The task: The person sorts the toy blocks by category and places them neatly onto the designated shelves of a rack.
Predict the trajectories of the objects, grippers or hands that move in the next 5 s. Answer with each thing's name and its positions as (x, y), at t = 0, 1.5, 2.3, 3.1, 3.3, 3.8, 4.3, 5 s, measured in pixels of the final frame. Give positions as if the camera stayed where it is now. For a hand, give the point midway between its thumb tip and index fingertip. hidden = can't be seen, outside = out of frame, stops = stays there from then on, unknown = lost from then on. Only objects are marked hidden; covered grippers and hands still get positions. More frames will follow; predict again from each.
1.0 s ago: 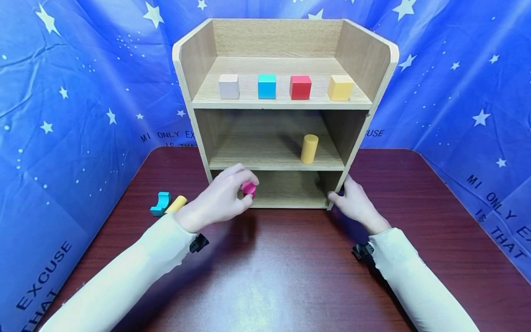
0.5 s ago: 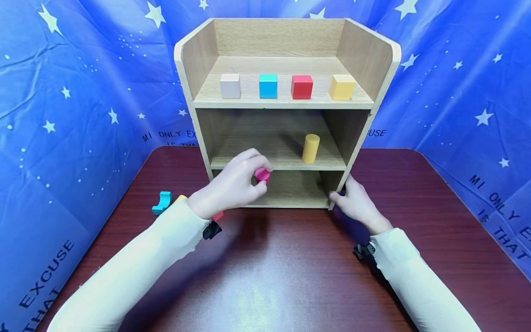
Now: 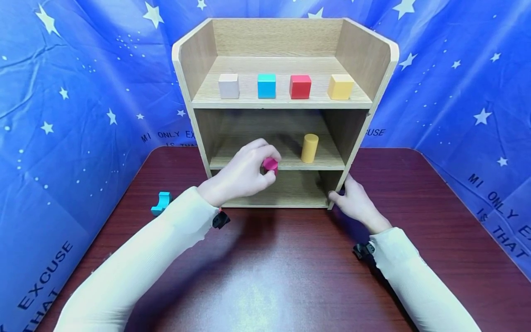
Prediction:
short magenta cylinder block: (270, 167) (280, 151) stops
left hand: (278, 167) (288, 151) (287, 150) (279, 158) (277, 162) (271, 169) (260, 177) (237, 187)

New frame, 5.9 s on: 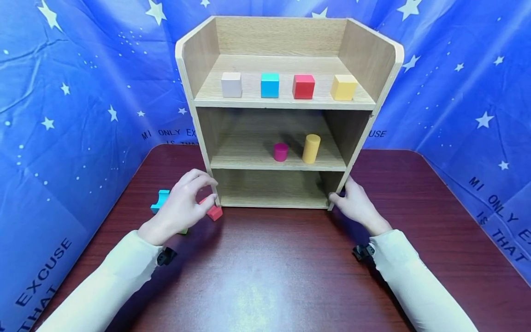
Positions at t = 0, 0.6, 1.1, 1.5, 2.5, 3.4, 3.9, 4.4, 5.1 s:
tall yellow cylinder block: (178, 201) (178, 201) (178, 201) (178, 201) (180, 201) (182, 201) (183, 202) (185, 200) (190, 200)
left hand: (218, 191) (207, 192) (198, 190) (193, 190) (185, 198) (187, 203) (188, 204) (191, 202) (198, 200)

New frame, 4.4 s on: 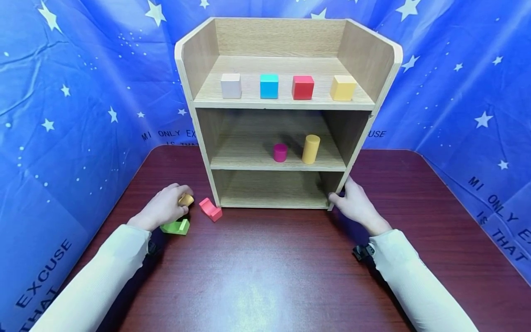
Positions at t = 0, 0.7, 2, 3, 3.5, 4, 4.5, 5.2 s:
tall yellow cylinder block: (185, 201) (191, 200) (202, 203) (212, 205) (222, 207) (232, 207) (240, 201) (244, 188)
left hand: (191, 203) (198, 201) (211, 204) (223, 207) (231, 208) (241, 208) (248, 202) (249, 186)

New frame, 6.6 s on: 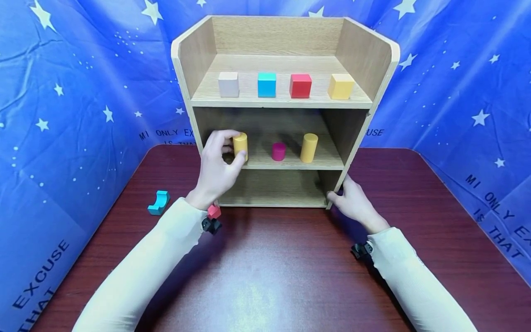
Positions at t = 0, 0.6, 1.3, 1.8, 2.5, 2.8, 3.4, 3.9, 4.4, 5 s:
left hand: (244, 143) (244, 141) (245, 141) (244, 141) (241, 141) (240, 147) (230, 162) (223, 169) (217, 180) (214, 195)

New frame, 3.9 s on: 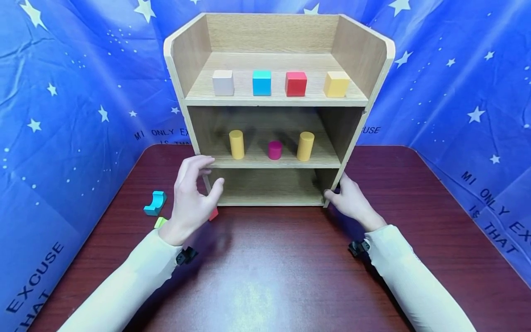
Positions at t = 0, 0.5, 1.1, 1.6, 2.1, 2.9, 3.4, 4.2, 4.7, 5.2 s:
left hand: (219, 168) (213, 180) (210, 195) (210, 200) (211, 204) (214, 213) (215, 216) stops

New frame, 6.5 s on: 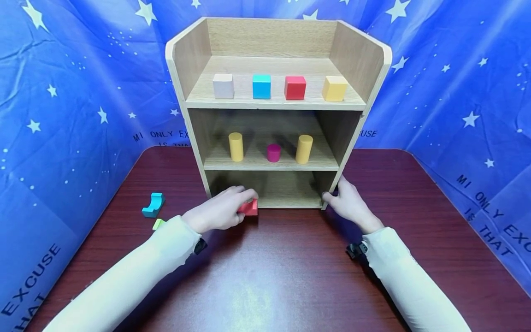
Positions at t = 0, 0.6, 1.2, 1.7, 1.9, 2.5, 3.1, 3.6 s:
red arch block: (248, 207) (266, 201) (283, 198) (295, 197) (297, 197) (302, 196) stops
left hand: (252, 209) (272, 203) (289, 199) (300, 198) (302, 198) stops

